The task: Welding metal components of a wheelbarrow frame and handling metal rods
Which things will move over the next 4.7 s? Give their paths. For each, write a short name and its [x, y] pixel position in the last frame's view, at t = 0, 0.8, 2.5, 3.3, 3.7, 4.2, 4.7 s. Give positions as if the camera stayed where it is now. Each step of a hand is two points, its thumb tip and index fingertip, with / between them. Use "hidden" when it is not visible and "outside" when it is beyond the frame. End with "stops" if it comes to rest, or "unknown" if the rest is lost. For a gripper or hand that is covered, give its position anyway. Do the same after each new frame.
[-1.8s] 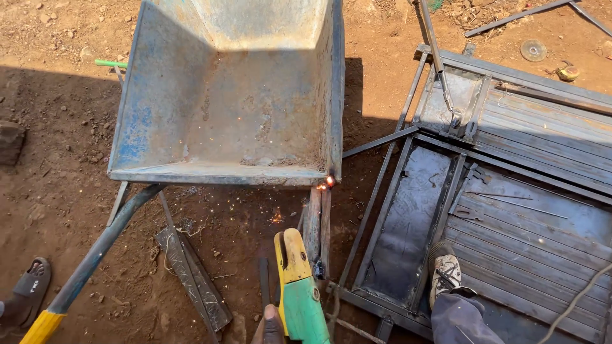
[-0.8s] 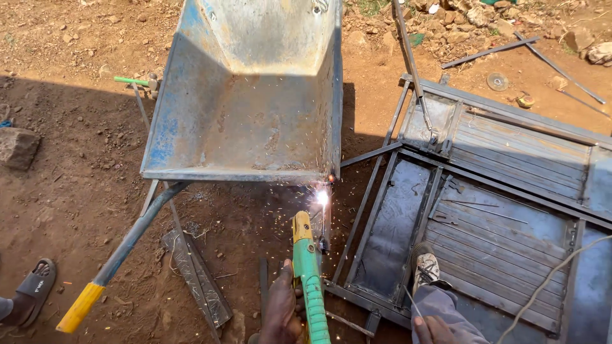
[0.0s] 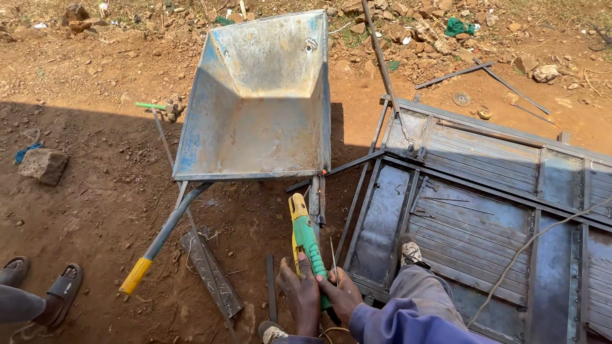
green and yellow electrode holder: [305, 239] [306, 237] [294, 221] [298, 222] stops
thin welding rod: [334, 260] hidden hidden hidden outside stops
left hand: [300, 255]/[283, 259] [304, 267]/[319, 282] [288, 242]/[302, 255] [294, 238]/[306, 254] stops
right hand: [317, 276]/[334, 283] [516, 220]/[507, 248] unknown

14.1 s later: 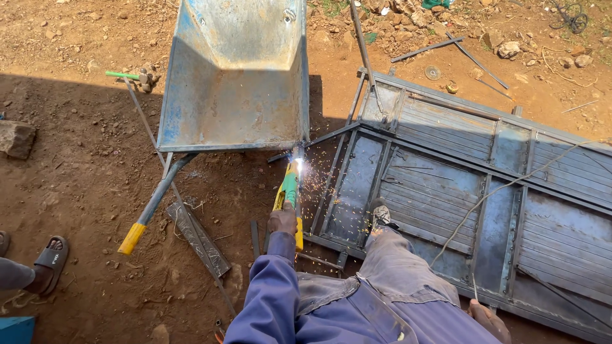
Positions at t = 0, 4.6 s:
green and yellow electrode holder: [289, 186] [292, 168]
thin welding rod: [474, 288] [496, 297]
left hand: [286, 199]/[282, 216] [290, 181]/[284, 192]
right hand: [472, 297]/[471, 319] [494, 309]/[489, 331]

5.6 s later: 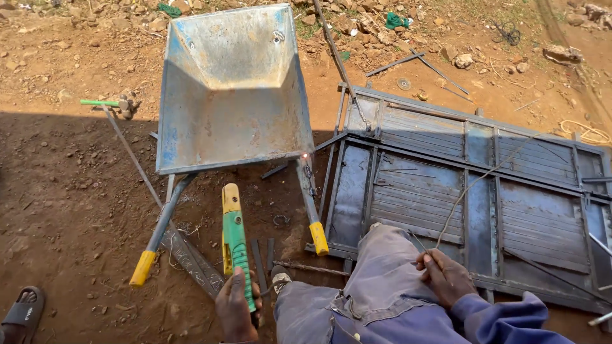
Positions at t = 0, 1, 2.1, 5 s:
green and yellow electrode holder: [235, 244] outside outside [456, 220]
thin welding rod: hidden outside hidden [423, 232]
left hand: [239, 269]/[254, 276] outside outside [398, 248]/[399, 252]
right hand: [427, 257]/[416, 264] outside outside [475, 218]/[438, 233]

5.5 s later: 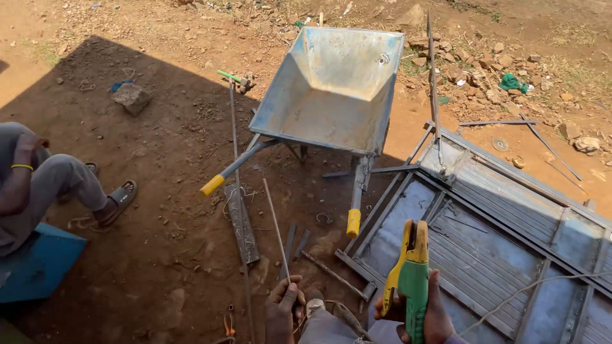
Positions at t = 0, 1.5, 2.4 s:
green and yellow electrode holder: [413, 282] outside outside
thin welding rod: [277, 232] [352, 325] outside
left hand: [293, 283]/[301, 277] outside outside
right hand: [439, 270]/[382, 287] outside outside

